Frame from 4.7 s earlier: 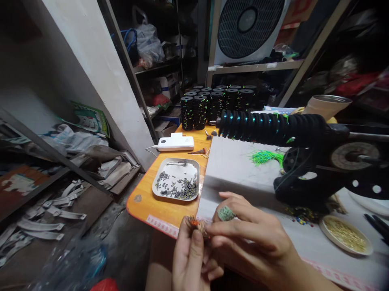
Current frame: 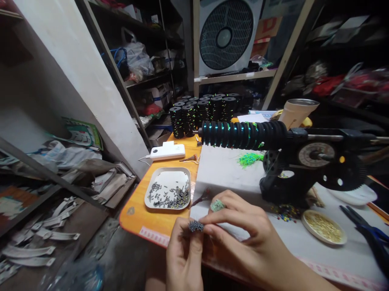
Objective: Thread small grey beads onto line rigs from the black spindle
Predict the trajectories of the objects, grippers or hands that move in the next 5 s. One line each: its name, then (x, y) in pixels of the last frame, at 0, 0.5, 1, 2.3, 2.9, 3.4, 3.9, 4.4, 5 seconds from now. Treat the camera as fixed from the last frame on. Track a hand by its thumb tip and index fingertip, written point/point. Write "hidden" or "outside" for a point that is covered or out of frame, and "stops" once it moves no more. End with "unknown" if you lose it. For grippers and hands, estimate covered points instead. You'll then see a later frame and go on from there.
grey bead bundle on wires: (195, 226) (188, 227) (180, 228) hidden (154, 171) (159, 175) (175, 224) stops
right hand: (212, 223)/(203, 229) (206, 234)/(201, 232) (203, 234)/(196, 233) (220, 228)/(210, 231) (215, 225)/(206, 231) (217, 224)/(208, 232) (226, 235)/(223, 250) (228, 234)/(235, 251) (220, 231)/(220, 245)

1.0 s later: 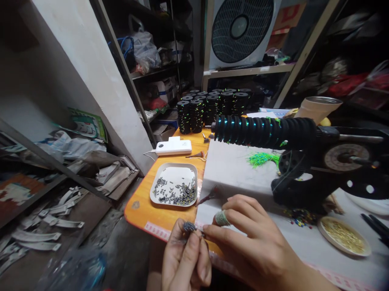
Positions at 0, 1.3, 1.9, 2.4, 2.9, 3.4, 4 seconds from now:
grey bead bundle on wires: (189, 227) hidden (160, 166) (166, 170) (184, 223) stops
right hand: (216, 236)/(207, 233) (237, 231)/(225, 234) (228, 227)/(219, 233) (232, 226)/(223, 234) (243, 239)/(242, 256) (246, 239)/(257, 259) (236, 234)/(236, 249)

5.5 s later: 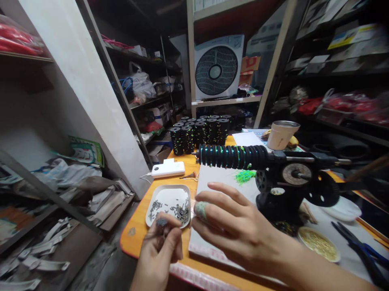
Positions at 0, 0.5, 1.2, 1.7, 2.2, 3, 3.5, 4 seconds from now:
grey bead bundle on wires: (162, 222) (167, 228) (175, 235) (179, 246) (161, 257) (165, 254) (137, 276) (177, 214)
right hand: (199, 234)/(193, 230) (203, 188)/(187, 181) (195, 237)/(191, 246) (189, 240)/(185, 249) (189, 250)/(183, 253) (188, 255)/(182, 256) (196, 248)/(191, 257) (205, 209)/(211, 219)

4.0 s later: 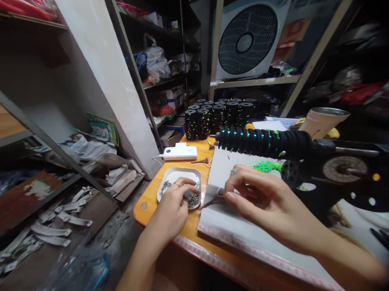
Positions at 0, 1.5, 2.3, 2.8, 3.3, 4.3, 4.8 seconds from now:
orange bead bundle on wires: (213, 201) (179, 230) (174, 234) (155, 224) (197, 216) (203, 215) (203, 215)
grey bead bundle on wires: (189, 195) (168, 235) (167, 248) (145, 236) (187, 220) (176, 227) (177, 234)
left hand: (185, 199)/(203, 198) (189, 222)/(191, 230) (188, 227)/(189, 237) (166, 215)/(164, 220) (189, 221)/(195, 219) (187, 226)/(187, 244) (185, 231)/(184, 244)
right hand: (226, 193)/(232, 204) (212, 221)/(204, 230) (209, 225)/(201, 231) (217, 217)/(211, 221) (213, 215)/(212, 222) (207, 223)/(201, 229) (206, 229)/(201, 237)

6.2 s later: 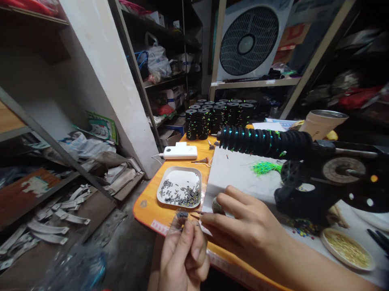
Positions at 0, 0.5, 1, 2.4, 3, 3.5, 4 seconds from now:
grey bead bundle on wires: (182, 215) (182, 215) (176, 222) (195, 230) (175, 228) stops
left hand: (193, 221)/(193, 257) (193, 221)/(195, 256) (185, 220)/(185, 237) (205, 230)/(205, 237) (186, 229)/(191, 249) (187, 228)/(191, 248) (187, 228)/(193, 254)
right hand: (210, 216)/(203, 222) (210, 217)/(204, 224) (212, 222)/(209, 232) (210, 224)/(206, 233) (207, 223)/(202, 231) (208, 225)/(204, 231) (209, 228)/(204, 230)

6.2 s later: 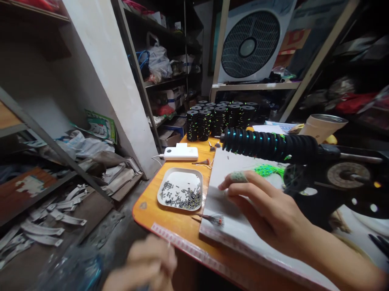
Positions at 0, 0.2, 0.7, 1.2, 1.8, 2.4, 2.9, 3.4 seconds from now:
grey bead bundle on wires: (143, 288) (143, 194) (164, 193) (169, 191) (167, 175) (190, 173) (192, 214) (189, 228)
left hand: (166, 245)/(163, 224) (151, 190)/(145, 196) (172, 201)/(167, 202) (172, 202)/(171, 197) (178, 182)/(177, 176) (200, 172)/(198, 168) (216, 225)/(210, 216) (221, 239)/(214, 234)
right hand: (239, 197)/(226, 199) (236, 208)/(229, 212) (228, 209)/(222, 214) (227, 212)/(219, 218) (229, 210)/(221, 215) (233, 202)/(231, 211) (242, 241)/(251, 255) (251, 258)/(269, 276)

